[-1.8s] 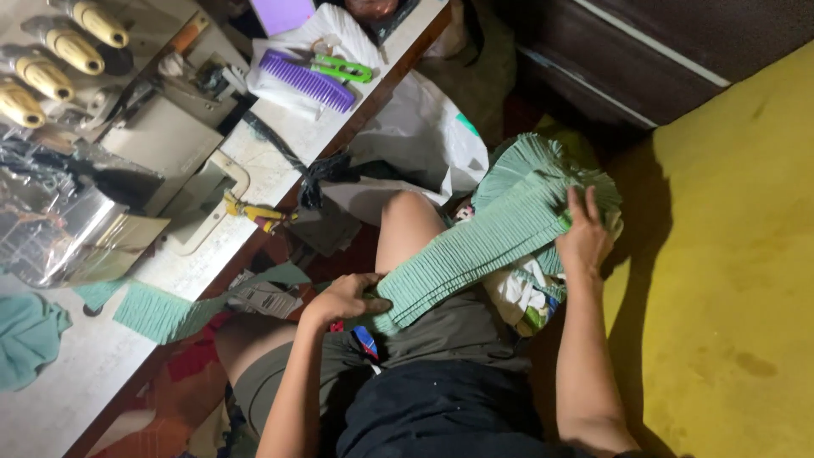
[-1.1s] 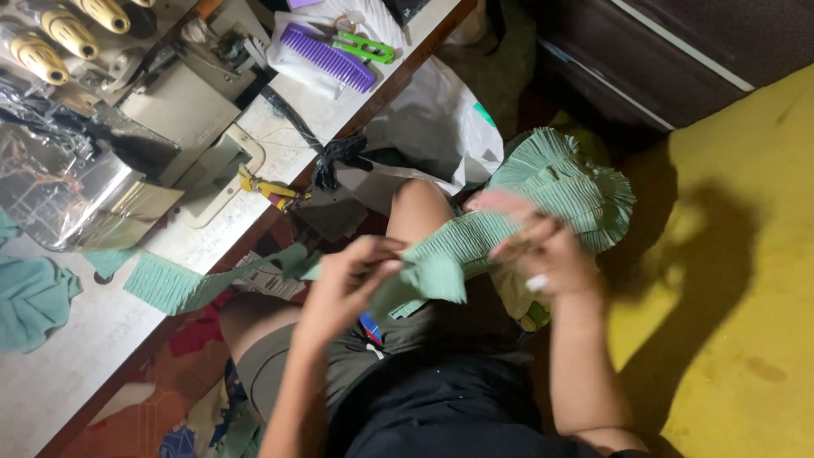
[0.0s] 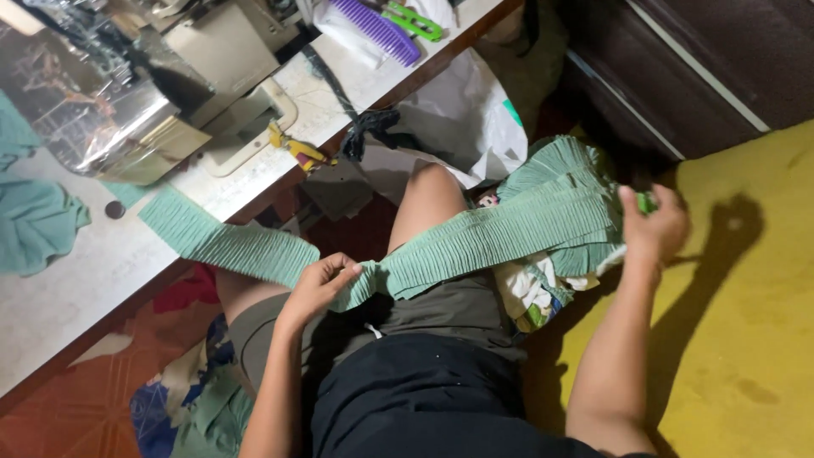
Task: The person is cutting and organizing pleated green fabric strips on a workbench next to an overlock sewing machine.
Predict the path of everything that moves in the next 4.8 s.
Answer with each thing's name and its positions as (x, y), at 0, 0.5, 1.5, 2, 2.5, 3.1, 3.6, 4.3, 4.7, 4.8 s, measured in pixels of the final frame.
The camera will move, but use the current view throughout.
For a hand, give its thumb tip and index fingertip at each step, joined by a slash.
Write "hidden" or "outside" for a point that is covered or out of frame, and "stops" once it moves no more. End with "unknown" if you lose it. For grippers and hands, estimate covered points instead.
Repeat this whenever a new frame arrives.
green thread snips with white cord: (645, 200) (410, 268) (568, 222) (639, 201) (410, 274) (470, 252) (413, 234) (333, 222) (449, 299) (441, 288)
pleated green fabric strip: (242, 248) (229, 254) (559, 299) (502, 242) (483, 244) stops
pleated green fabric strip: hidden hidden (188, 255) (237, 276) (236, 272) (237, 275) (256, 266) stops
left hand: (360, 270)/(358, 278) (370, 272)/(369, 280) (312, 357)/(303, 364) (351, 265)/(330, 284) (348, 264)/(348, 276) (379, 275)/(379, 276) (430, 240)/(418, 227) (307, 206)/(303, 219) (458, 285)/(451, 289) (444, 283)/(437, 288)
right hand: (620, 195)/(649, 192) (413, 283)/(421, 268) (797, 243)/(788, 262) (622, 195)/(647, 189) (412, 286)/(416, 267) (453, 242)/(452, 226) (432, 231)/(418, 213) (566, 274)/(544, 296) (557, 379)/(543, 400) (499, 322)/(483, 318)

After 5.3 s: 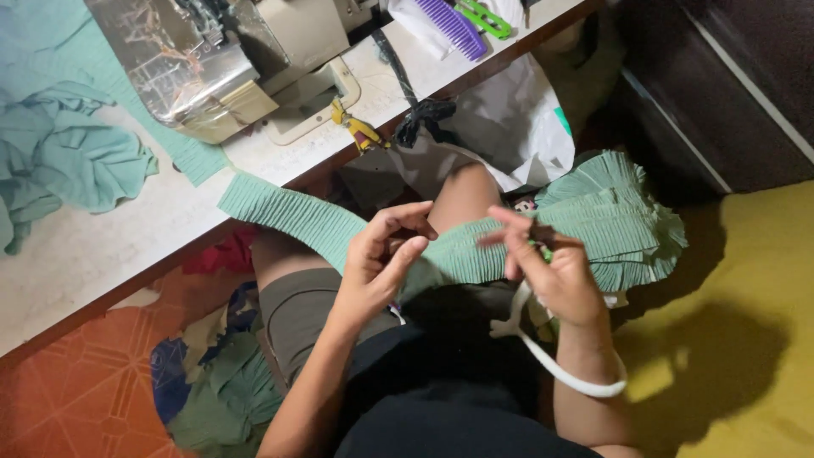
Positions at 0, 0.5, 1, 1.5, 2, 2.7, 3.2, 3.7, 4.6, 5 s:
green thread snips with white cord: (541, 244) (598, 243) (761, 259) (579, 266) (411, 272) (437, 291) (436, 277) (384, 319) (418, 280) (440, 293)
heap of green fabric strips: (64, 146) (64, 146) (64, 146) (64, 146) (64, 146) (64, 146) outside outside outside outside
pleated green fabric strip: (318, 224) (334, 241) (559, 277) (510, 250) (512, 241) stops
pleated green fabric strip: (146, 117) (146, 117) (255, 226) (265, 231) (262, 215) (285, 230) (290, 207) (187, 262) (253, 221) (244, 249)
left hand: (425, 236)/(436, 216) (430, 278)/(429, 247) (361, 298)/(342, 309) (387, 274)/(379, 269) (396, 282)/(393, 273) (97, 97)/outside (122, 22)/outside outside outside outside
right hand: (501, 241)/(487, 211) (550, 232)/(561, 245) (721, 240)/(729, 248) (595, 205)/(605, 203) (414, 284)/(427, 276) (411, 308)/(412, 306) (408, 295)/(413, 293) (366, 333)/(357, 332) (390, 296)/(386, 294) (404, 305)/(398, 296)

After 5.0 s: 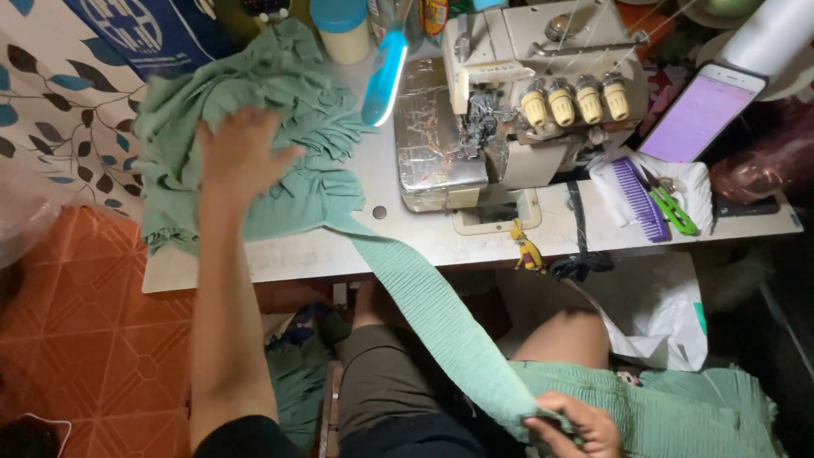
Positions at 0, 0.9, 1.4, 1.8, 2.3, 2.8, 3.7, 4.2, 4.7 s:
green thread snips with white cord: (568, 430) outside outside outside outside outside (532, 380) (657, 423) outside
heap of green fabric strips: (248, 146) (518, 240) stops
pleated green fabric strip: (439, 312) outside (654, 457) outside outside (740, 443) outside stops
pleated green fabric strip: hidden (303, 297) (352, 306) (354, 320) (364, 328) (381, 331) (414, 346) (513, 377) outside
left hand: (310, 162)/(294, 129) (434, 377)/(406, 370) outside (514, 390)/(495, 384) (501, 358)/(479, 367) (502, 367)/(486, 366) (514, 367)/(503, 377) (588, 421)/(612, 397) (472, 360)/(462, 365)
right hand: (524, 421)/(524, 410) outside unknown

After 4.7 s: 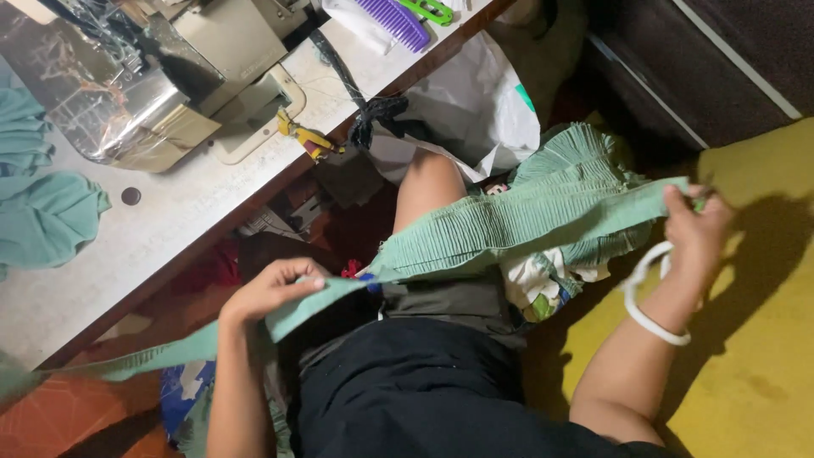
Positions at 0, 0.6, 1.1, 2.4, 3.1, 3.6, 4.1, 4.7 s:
green thread snips with white cord: (698, 200) (653, 193) (425, 243) (763, 211) (515, 192) (392, 249) (468, 227) (662, 187)
pleated green fabric strip: (534, 235) (498, 225) (498, 222) (498, 222) hidden hidden hidden hidden
pleated green fabric strip: (178, 349) (185, 328) (197, 326) (546, 267) (479, 234) (515, 221) (515, 221) hidden
pleated green fabric strip: hidden (3, 373) (3, 373) (182, 333) (217, 313) (222, 298) (258, 316) (506, 225)
pleated green fabric strip: hidden hidden hidden (1, 330) (1, 330) (1, 330) (1, 330) (157, 313)
left hand: (323, 283)/(319, 293) (331, 253)/(338, 239) (357, 259)/(355, 247) (310, 322)/(300, 332) (344, 254)/(341, 265) (349, 260)/(348, 270) (377, 281)/(371, 281) (358, 262)/(351, 281)
right hand: (668, 193)/(673, 196) (632, 191)/(640, 197) (438, 254)/(430, 227) (723, 194)/(737, 200) (500, 202)/(512, 181) (392, 258)/(397, 251) (440, 241)/(445, 231) (638, 183)/(649, 194)

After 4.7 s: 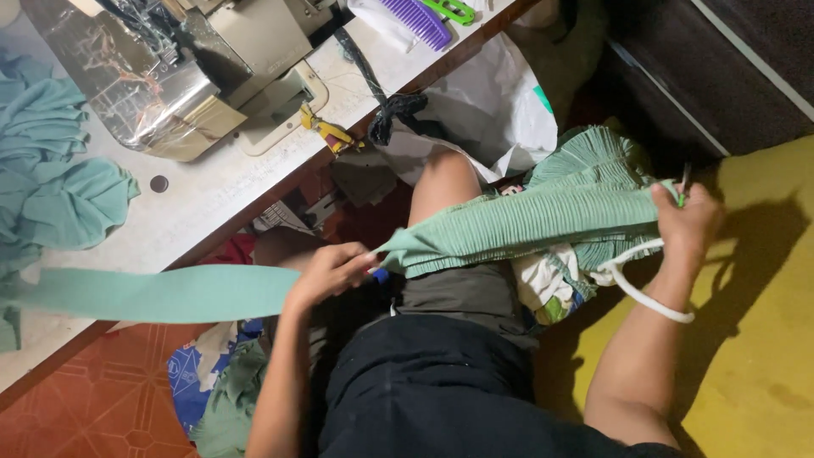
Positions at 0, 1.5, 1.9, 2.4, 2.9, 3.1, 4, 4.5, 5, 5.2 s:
green thread snips with white cord: (682, 191) (423, 258) (656, 175) (687, 193) (664, 193) (558, 176) (409, 258) (413, 247) (659, 181) (733, 188)
pleated green fabric strip: (184, 293) (217, 300) (470, 259) (531, 225) (510, 230) (505, 240) stops
pleated green fabric strip: hidden (20, 301) (129, 304) (230, 313) (233, 311) (234, 307) (237, 306) (236, 310) (474, 233) (550, 243)
pleated green fabric strip: hidden hidden hidden (27, 307) (27, 307) (27, 307) (27, 307) (27, 307) (127, 348) (160, 310)
left hand: (372, 257)/(365, 275) (395, 259)/(396, 236) (346, 309)/(323, 312) (323, 258)/(320, 266) (340, 256)/(341, 261) (346, 254)/(348, 256) (352, 260)/(353, 263) (355, 263)/(359, 265) (325, 314)/(315, 312) (323, 294)/(303, 303)
right hand: (657, 187)/(668, 198) (395, 279)/(403, 251) (616, 177)/(629, 183) (665, 187)/(673, 200) (643, 180)/(677, 182) (532, 185)/(558, 170) (408, 270)/(418, 251) (400, 262)/(404, 234) (623, 186)/(627, 184) (689, 188)/(700, 187)

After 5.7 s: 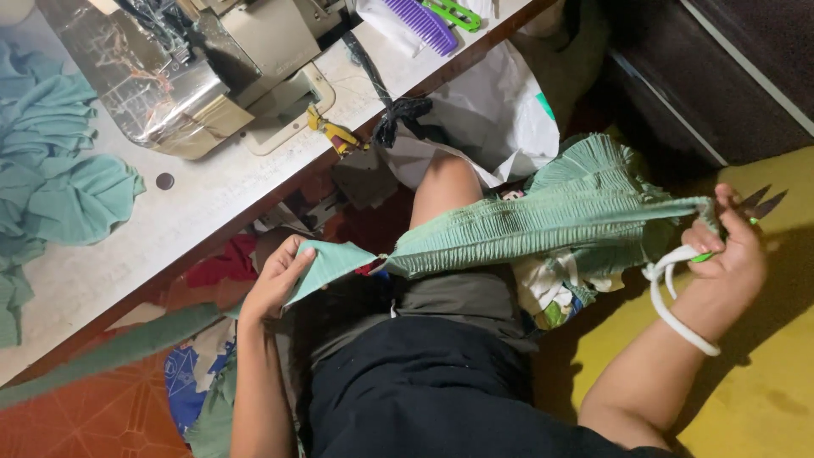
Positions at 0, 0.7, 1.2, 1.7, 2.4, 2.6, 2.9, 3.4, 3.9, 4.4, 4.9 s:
green thread snips with white cord: (744, 216) (738, 231) (659, 190) (618, 184) (424, 240) (433, 257) (675, 182) (669, 201) (412, 260) (419, 262) (740, 260)
pleated green fabric strip: (547, 224) (542, 265) (517, 236) (505, 229) (524, 222) (524, 222) hidden hidden hidden hidden hidden
pleated green fabric strip: (146, 341) (144, 345) (151, 341) (158, 338) (137, 347) (176, 343) (485, 254) (513, 233) stops
pleated green fabric strip: hidden hidden hidden hidden hidden hidden (138, 363) (234, 292) (251, 277) (259, 291) (535, 250)
pleated green fabric strip: hidden hidden hidden hidden hidden hidden hidden (34, 293) (34, 293) (34, 293) (145, 331)
left hand: (311, 250)/(307, 260) (322, 321)/(322, 306) (333, 256)/(315, 271) (345, 247)/(338, 264) (357, 258)/(364, 268) (389, 272)/(406, 267) (329, 320)/(327, 325) (367, 258)/(358, 273) (379, 257)/(373, 270) (394, 266)/(393, 284) (323, 323)/(317, 329)
right hand: (722, 201)/(722, 198) (691, 236)/(704, 206) (634, 192)/(657, 190) (577, 187)/(616, 168) (406, 258)/(410, 225) (411, 278)/(408, 253) (636, 182)/(645, 188) (644, 193)/(686, 190) (412, 270)/(414, 246) (394, 281)/(399, 255) (759, 199)/(743, 213)

